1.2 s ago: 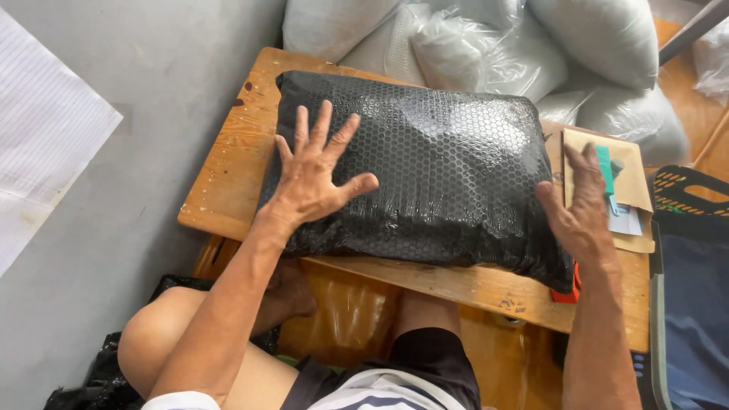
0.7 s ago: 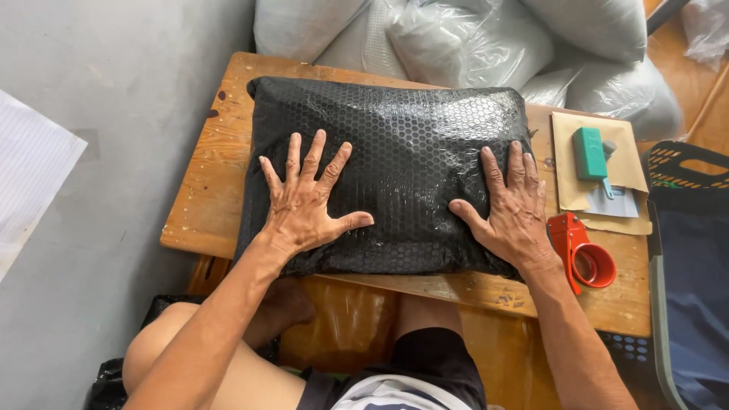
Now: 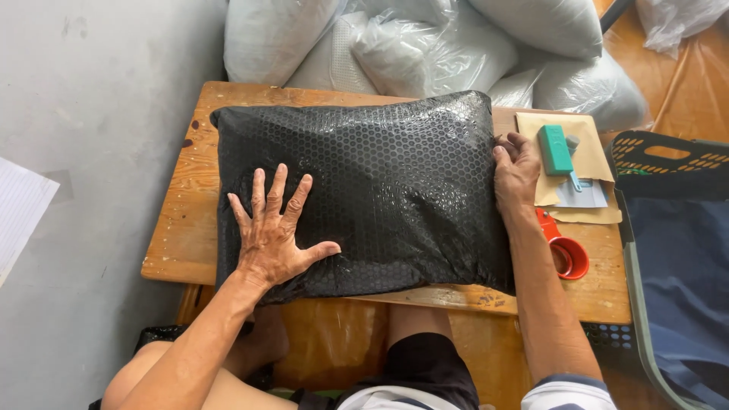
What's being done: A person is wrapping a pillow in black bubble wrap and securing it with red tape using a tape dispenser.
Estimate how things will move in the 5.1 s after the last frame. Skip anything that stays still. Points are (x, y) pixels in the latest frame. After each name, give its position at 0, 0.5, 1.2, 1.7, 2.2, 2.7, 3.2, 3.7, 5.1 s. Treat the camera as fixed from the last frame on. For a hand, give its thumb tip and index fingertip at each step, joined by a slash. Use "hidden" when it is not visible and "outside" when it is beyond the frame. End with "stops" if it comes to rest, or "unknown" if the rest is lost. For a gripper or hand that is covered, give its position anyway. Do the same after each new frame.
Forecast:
pillow wrapped in black bubble wrap: (362, 198) (359, 193) (355, 197) (355, 200) (352, 204) (347, 223) stops
left hand: (339, 250)/(310, 178) (335, 260)/(304, 191) (334, 255)/(306, 186) (337, 255)/(309, 185) (309, 245)/(291, 177) (293, 187)/(271, 151) stops
right hand: (498, 147)/(513, 130) (499, 161)/(500, 149) (443, 158)/(479, 142) (421, 103)/(449, 88) (479, 169)/(466, 174) (458, 235)/(474, 221) (468, 239)/(470, 234) (466, 250)/(482, 235) (449, 260)/(478, 233)

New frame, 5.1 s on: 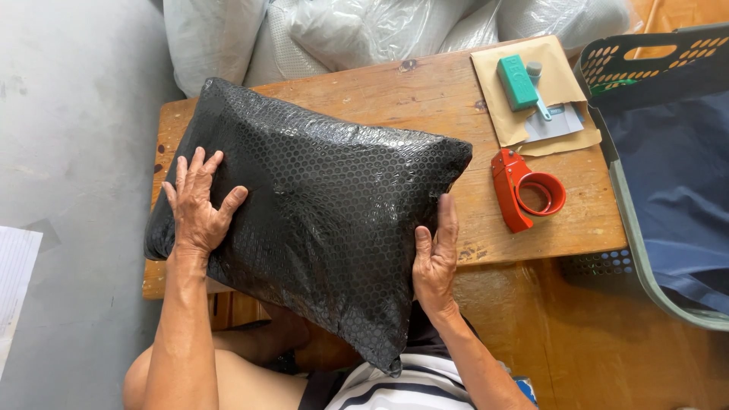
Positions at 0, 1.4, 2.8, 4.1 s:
pillow wrapped in black bubble wrap: (312, 214) (309, 197) (313, 192) (307, 197)
left hand: (248, 187)/(222, 155) (230, 162)/(211, 141) (249, 186)/(197, 160) (243, 200)/(192, 173)
right hand: (419, 228)/(444, 195) (324, 108)/(360, 80) (366, 202)/(401, 140) (385, 281)/(403, 184)

